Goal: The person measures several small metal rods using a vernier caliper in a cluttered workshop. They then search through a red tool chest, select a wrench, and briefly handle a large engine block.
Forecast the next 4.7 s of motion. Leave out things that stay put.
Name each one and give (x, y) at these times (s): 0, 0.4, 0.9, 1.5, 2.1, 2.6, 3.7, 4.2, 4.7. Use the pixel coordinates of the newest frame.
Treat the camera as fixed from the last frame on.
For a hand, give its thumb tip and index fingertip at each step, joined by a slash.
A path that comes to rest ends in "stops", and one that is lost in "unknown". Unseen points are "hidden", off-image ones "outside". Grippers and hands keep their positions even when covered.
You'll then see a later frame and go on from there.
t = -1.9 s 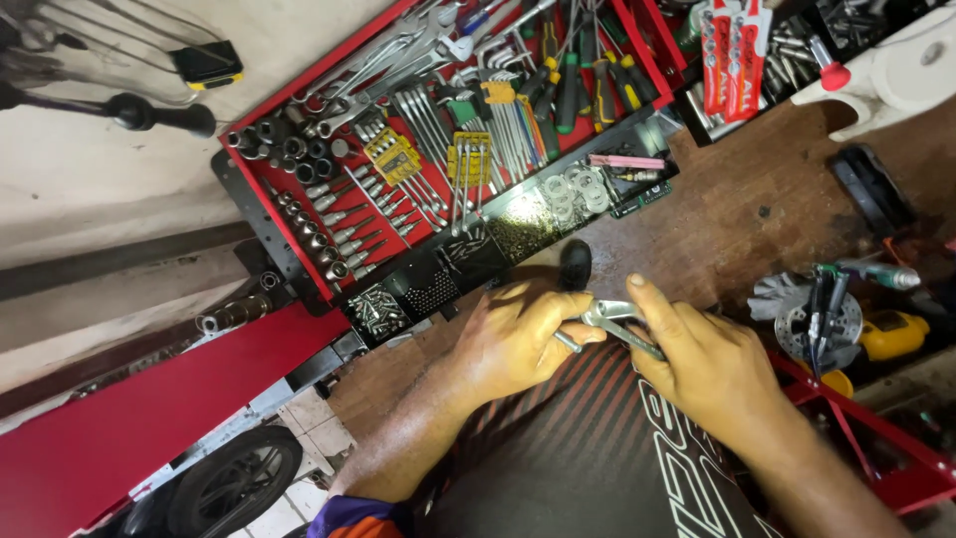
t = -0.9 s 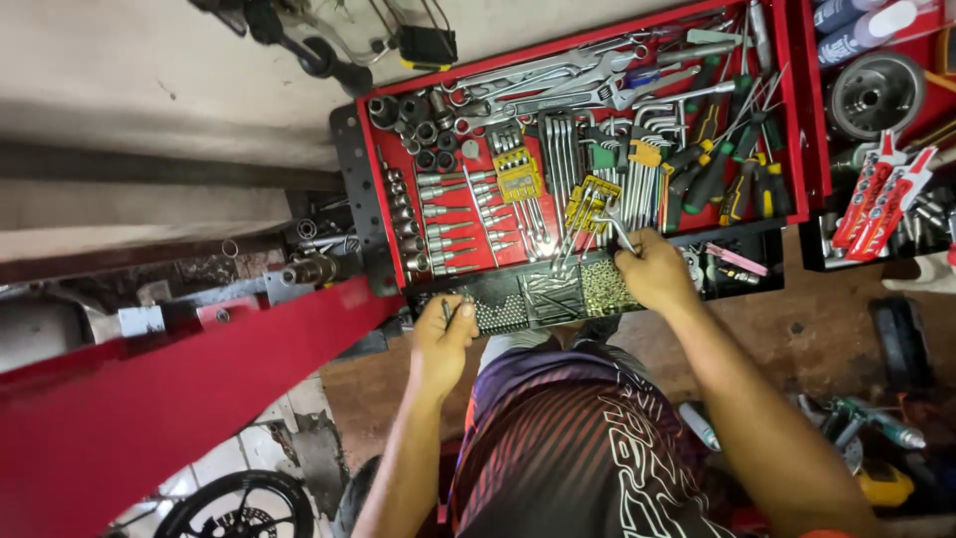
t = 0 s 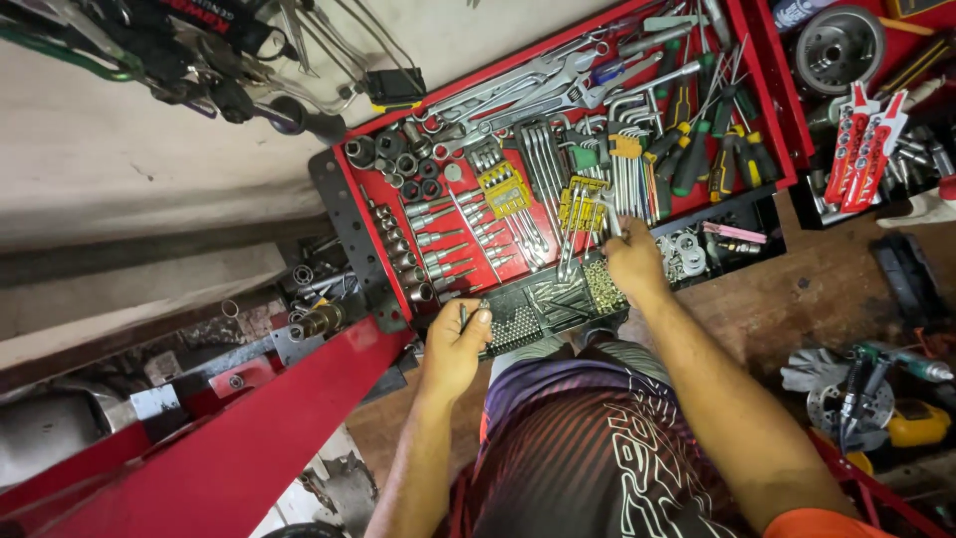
silver pliers: (611, 218) (601, 192) (656, 219) outside outside outside outside stops
long thin metal rod: (463, 317) (457, 330) (686, 337) outside outside outside outside outside outside
left hand: (484, 310)/(486, 307) (479, 323)/(483, 318) (516, 291)/(520, 285) outside outside outside outside outside outside
right hand: (611, 241)/(616, 226) (583, 207)/(590, 219) (669, 245)/(672, 256) outside outside outside outside outside outside

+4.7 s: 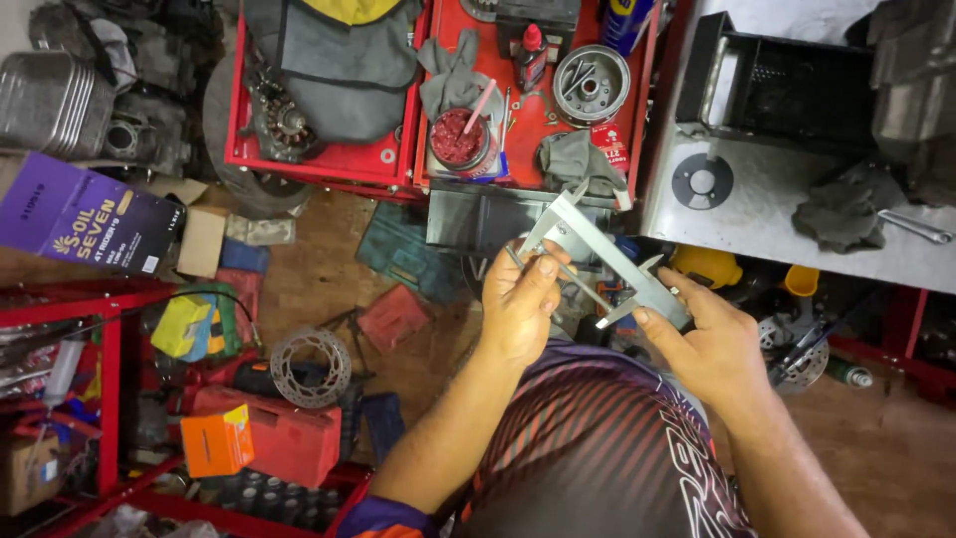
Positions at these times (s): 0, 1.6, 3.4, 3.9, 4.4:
long thin metal rod: (580, 282) (578, 275) hidden hidden (520, 305)
vernier caliper: (615, 260) (625, 270) (726, 336) (582, 186) (571, 182)
right hand: (643, 314)/(664, 270) (669, 311)/(700, 282) (724, 382)/(740, 377) (578, 218)/(598, 214) (572, 252)/(582, 230)

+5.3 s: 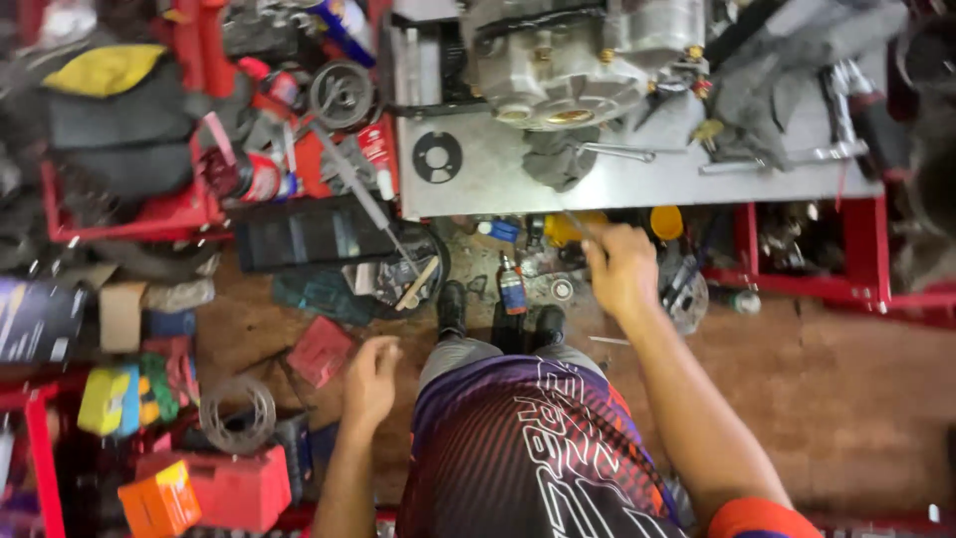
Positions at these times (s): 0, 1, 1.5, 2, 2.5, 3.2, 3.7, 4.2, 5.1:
long thin metal rod: (580, 226) (512, 169) stops
black disc with center hole: (436, 157) (430, 166) (689, 421) (853, 451) outside outside hidden hidden hidden
light grey rag: (836, 37) (836, 37) (836, 37) (836, 37) (836, 37) (836, 37) (836, 37) (754, 104) (722, 317)
left hand: (396, 350)/(395, 342) (386, 370)/(387, 352) (523, 261)/(520, 244) unknown
right hand: (582, 246)/(586, 236) (427, 179)/(437, 158) (680, 412)/(679, 410) (858, 457)/(854, 455) outside outside outside (831, 534)/outside (643, 385)/(689, 326)

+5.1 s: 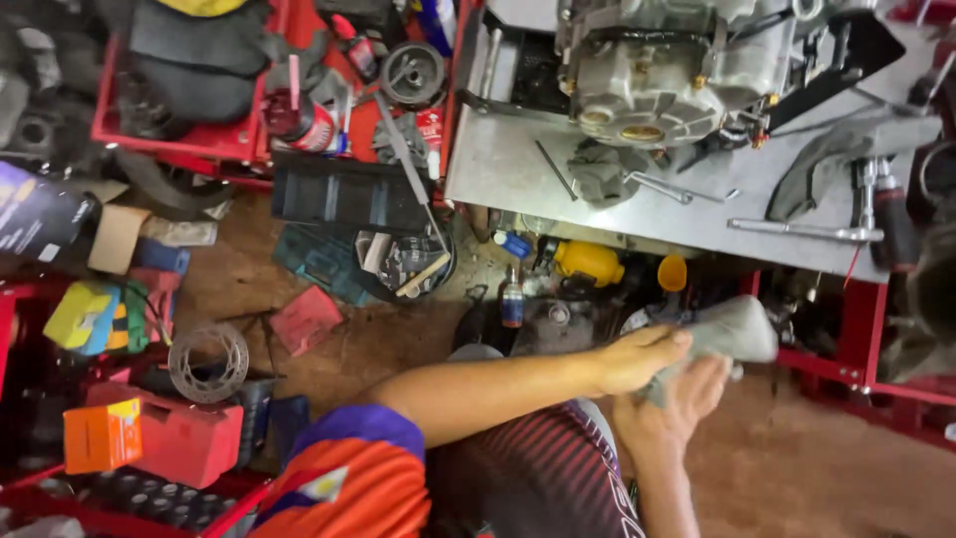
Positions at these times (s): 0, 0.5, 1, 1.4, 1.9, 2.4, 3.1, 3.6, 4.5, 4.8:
light grey rag: (720, 338) (627, 306) (539, 247) (541, 237) outside outside outside (762, 38) (823, 2) outside
large engine block: (665, 52) (665, 52) (665, 52) (665, 52) outside outside outside outside outside outside
left hand: (686, 338)/(693, 340) (607, 302)/(596, 327) (498, 222)/(598, 256) (505, 251)/(477, 230) outside outside outside outside (657, 10)/outside outside
right hand: (631, 390)/(687, 341) (564, 362)/(593, 308) (536, 274)/(573, 222) (565, 222)/(548, 233) outside outside outside (734, 13)/outside (727, 16)/outside outside

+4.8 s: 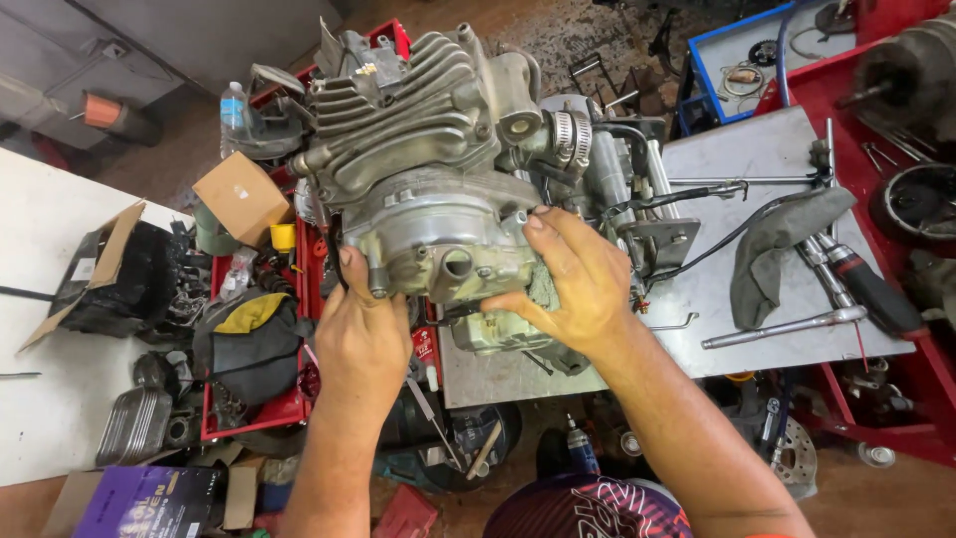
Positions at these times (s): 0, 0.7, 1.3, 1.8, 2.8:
light grey rag: (544, 287) (546, 280) (454, 302) (460, 272) hidden
large engine block: (456, 202) (460, 197) (452, 204) (486, 199) (482, 228)
round silver engine cover: (445, 247) (447, 240) (399, 253) (431, 222) (538, 482)
left hand: (397, 287)/(345, 250) (394, 290)/(352, 252) (402, 298)/(325, 253) (397, 262)/(424, 288) (410, 365)/(412, 319)
right hand: (488, 292)/(528, 219) (493, 293)/(531, 218) (414, 320)/(451, 217) (424, 280)/(453, 208) (496, 486)/(584, 534)

